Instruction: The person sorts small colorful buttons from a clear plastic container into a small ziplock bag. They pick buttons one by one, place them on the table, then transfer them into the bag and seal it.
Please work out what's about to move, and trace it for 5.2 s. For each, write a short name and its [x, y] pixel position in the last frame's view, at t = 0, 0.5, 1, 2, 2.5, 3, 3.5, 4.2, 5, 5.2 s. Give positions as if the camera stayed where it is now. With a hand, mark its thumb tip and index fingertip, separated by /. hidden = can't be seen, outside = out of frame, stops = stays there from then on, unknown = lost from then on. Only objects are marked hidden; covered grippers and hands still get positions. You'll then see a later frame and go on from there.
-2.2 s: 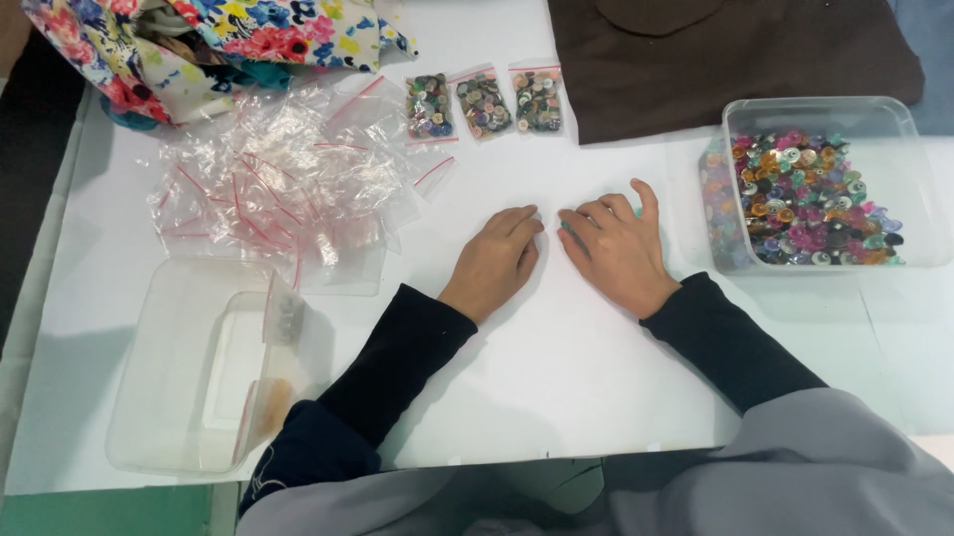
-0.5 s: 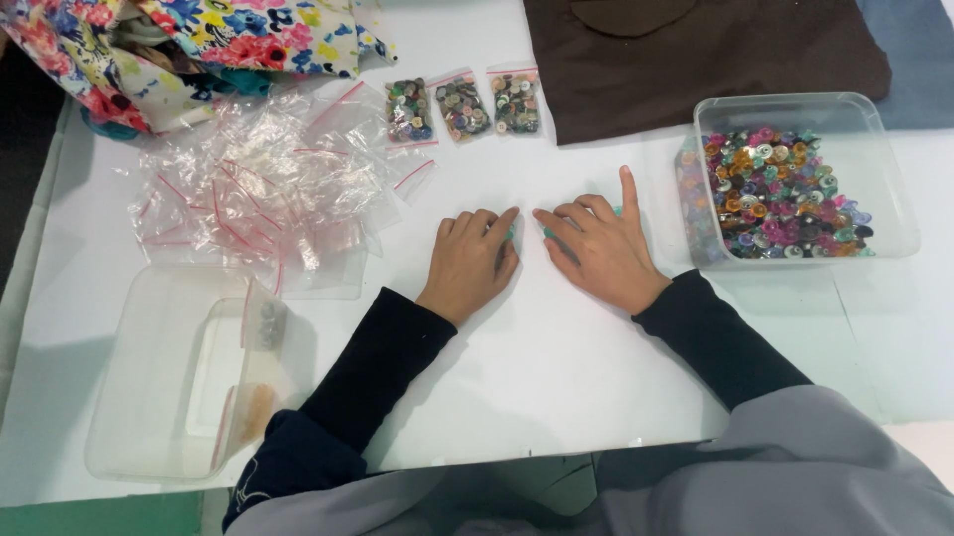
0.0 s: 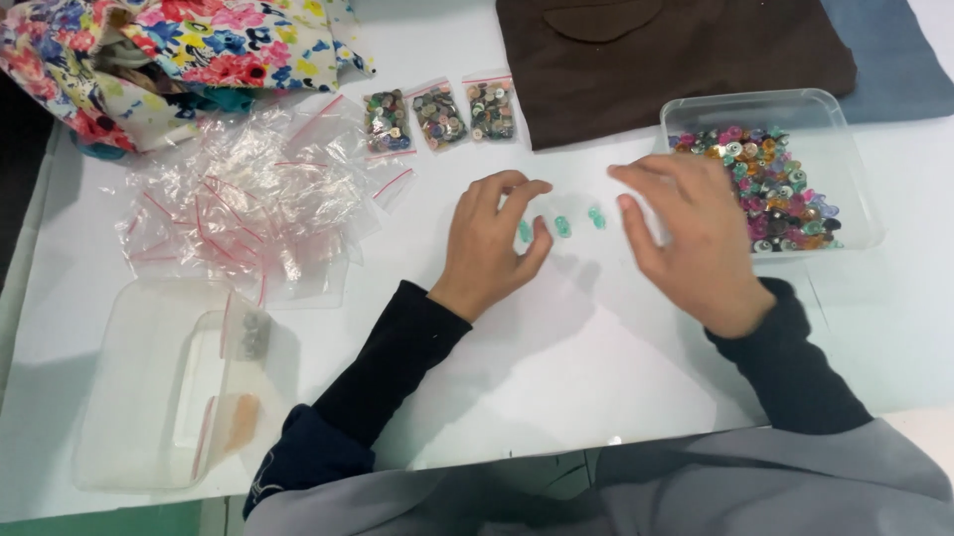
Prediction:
left hand: [536, 220]/[546, 184] [735, 225]/[744, 160] [706, 203]/[720, 158] [773, 149]/[785, 122] [786, 149]/[806, 124] [783, 155]/[782, 142] [762, 158]/[752, 151] [753, 154]/[753, 131] [445, 251]/[440, 231] [444, 251]/[439, 236]
right hand: [622, 202]/[608, 174] [735, 232]/[729, 165] [734, 215]/[735, 161] [793, 165]/[776, 143] [796, 154]/[774, 150] [816, 132]/[789, 143] [806, 147]/[795, 133] [750, 151]/[748, 133] [458, 236]/[452, 222] [456, 245]/[451, 235]

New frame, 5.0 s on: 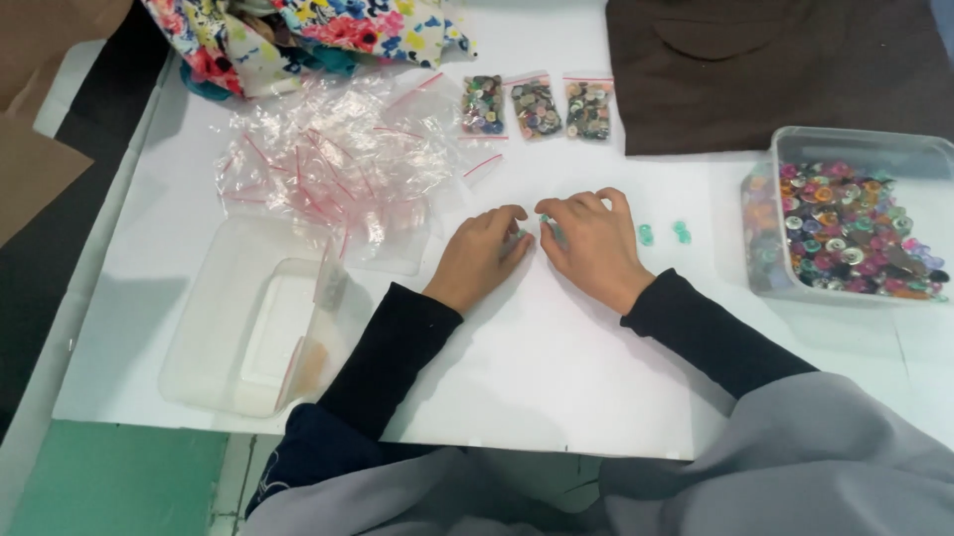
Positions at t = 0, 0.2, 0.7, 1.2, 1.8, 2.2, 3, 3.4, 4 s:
small clear ziplock bag with red seal: [470, 155] [470, 155] [470, 155] [470, 155] [485, 178] [522, 229] [523, 221] [505, 239] [552, 195]
left hand: [526, 239]/[525, 218] [523, 239]/[522, 223] [518, 227]/[515, 207] [465, 217]/[461, 196] [490, 205]/[480, 161] [546, 240]/[509, 178] [536, 230]/[512, 173] [501, 197]/[527, 197] [543, 232]/[550, 228]
right hand: [543, 226]/[539, 212] [537, 235]/[533, 224] [529, 220]/[522, 204] [479, 196]/[472, 186] [497, 188]/[489, 181] [535, 216]/[516, 213] [553, 212]/[544, 211] [544, 209]/[541, 214] [582, 168]/[577, 174]

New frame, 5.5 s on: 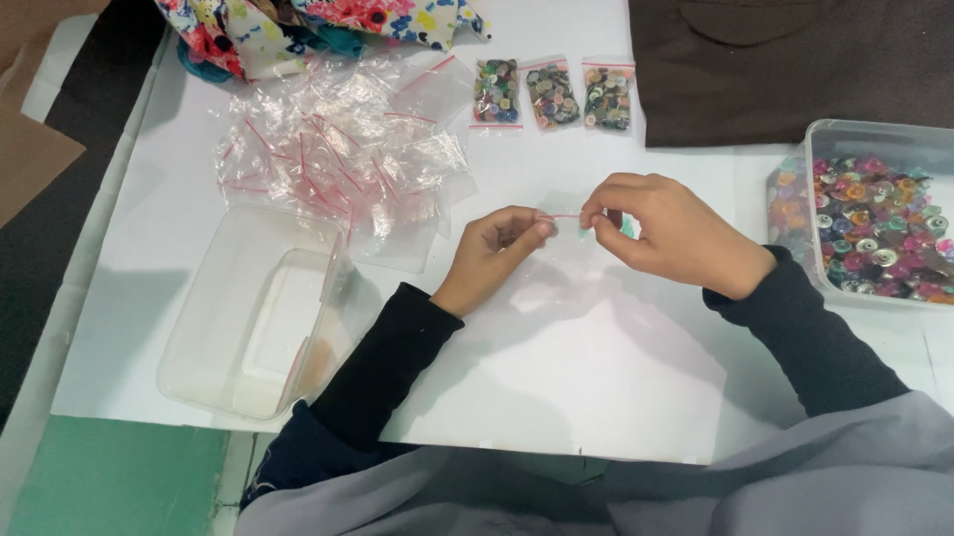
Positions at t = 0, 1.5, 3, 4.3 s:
small clear ziplock bag with red seal: [563, 228] [557, 237] [493, 218] [527, 213]
left hand: [549, 228]/[554, 216] [540, 226]/[543, 219] [469, 169]/[521, 174] [503, 161]/[559, 167]
right hand: [593, 217]/[587, 226] [594, 238]/[583, 241] [562, 230]/[546, 225] [587, 228]/[578, 225]

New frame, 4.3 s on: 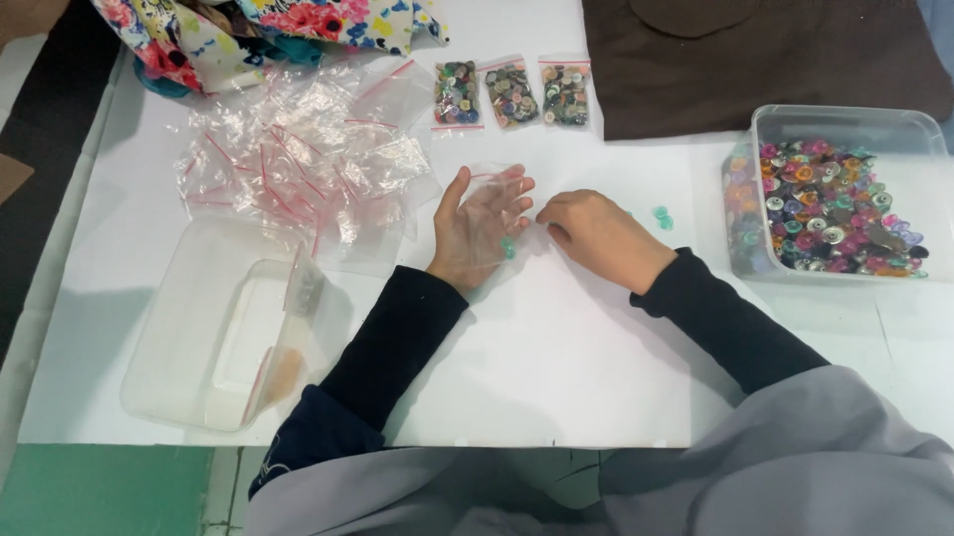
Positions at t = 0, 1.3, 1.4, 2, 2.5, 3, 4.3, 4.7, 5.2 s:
small clear ziplock bag with red seal: [492, 216] [511, 211] [512, 215] [544, 241] [555, 215] [569, 233] [571, 229] [565, 225] [597, 190]
small cluster of green buttons: [662, 217] [662, 217] hidden hidden hidden [611, 188] hidden hidden hidden
left hand: [464, 166]/[521, 169] [483, 166]/[532, 163] [486, 169]/[537, 166] [529, 193]/[577, 208] [536, 159]/[583, 177] [570, 193]/[606, 200] [556, 180]/[599, 192] [529, 177]/[583, 175] [595, 219]/[595, 194]
right hand: [550, 227]/[543, 225] [591, 231]/[578, 219] [588, 221]/[574, 210] [578, 193]/[566, 179] [630, 236]/[625, 229] [614, 198]/[605, 179] [601, 191]/[588, 164] [571, 246]/[568, 236] [597, 208]/[595, 204]

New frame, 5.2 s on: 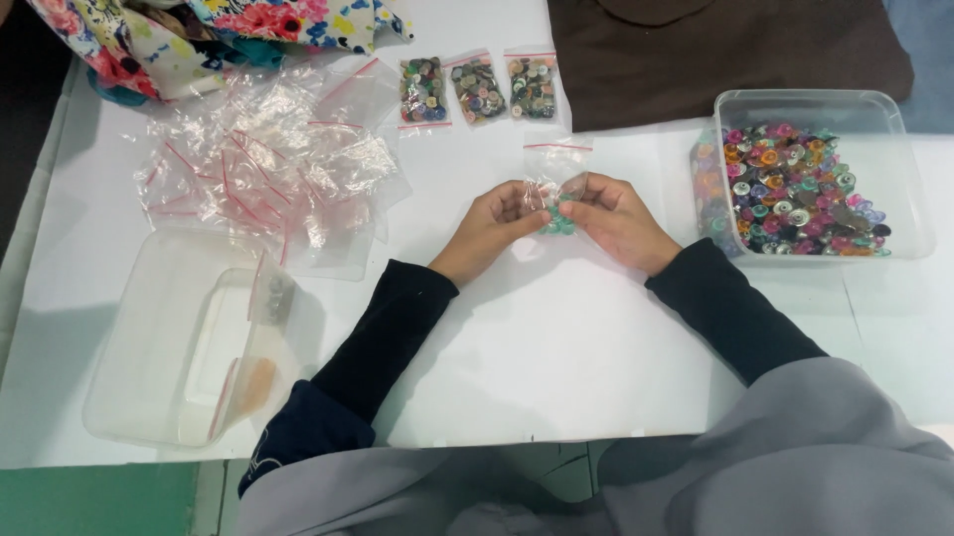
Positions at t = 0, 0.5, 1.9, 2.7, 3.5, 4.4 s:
left hand: [554, 217]/[554, 192] [551, 211]/[550, 192] [546, 216]/[547, 213] [548, 209]/[545, 197] [548, 214]/[550, 202] [558, 232]/[548, 214]

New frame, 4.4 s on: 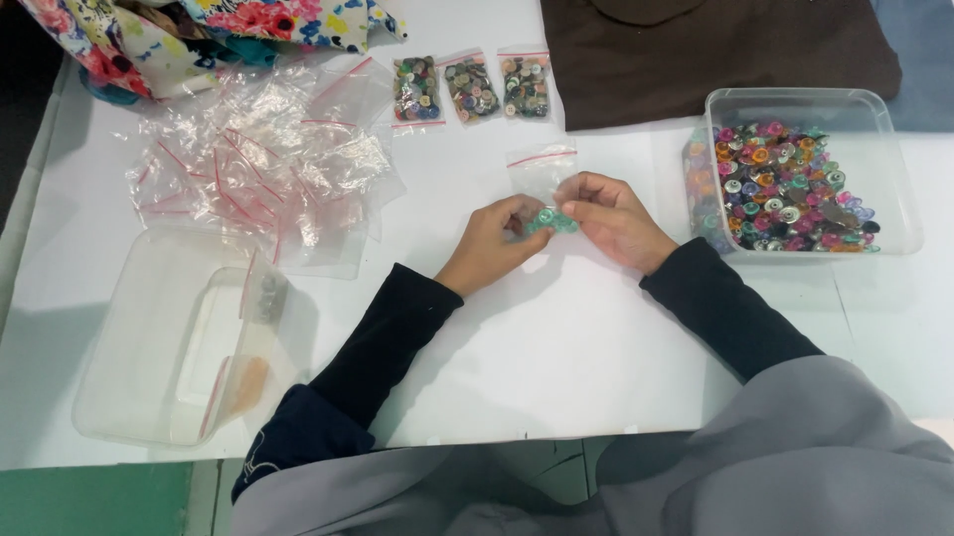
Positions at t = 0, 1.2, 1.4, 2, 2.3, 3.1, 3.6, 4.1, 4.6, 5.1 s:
small clear ziplock bag with red seal: [544, 191] [535, 175] [537, 177] [510, 197] [509, 197] [549, 180] [561, 182] [568, 182] [569, 182] [550, 194]
left hand: [552, 233]/[542, 215] [545, 214]/[541, 200] [547, 218]/[541, 198] [544, 210]/[540, 204] [540, 208]/[538, 205] [558, 233]/[538, 207] [553, 228]/[542, 215] [552, 223]/[539, 212] [552, 220]/[541, 212] [540, 206]/[538, 207]
right hand: [556, 206]/[554, 197] [560, 208]/[549, 188] [558, 215]/[549, 199] [553, 218]/[540, 212] [555, 215]/[541, 209] [557, 211]/[553, 205] [560, 205]/[555, 202] [554, 205]/[552, 198] stops

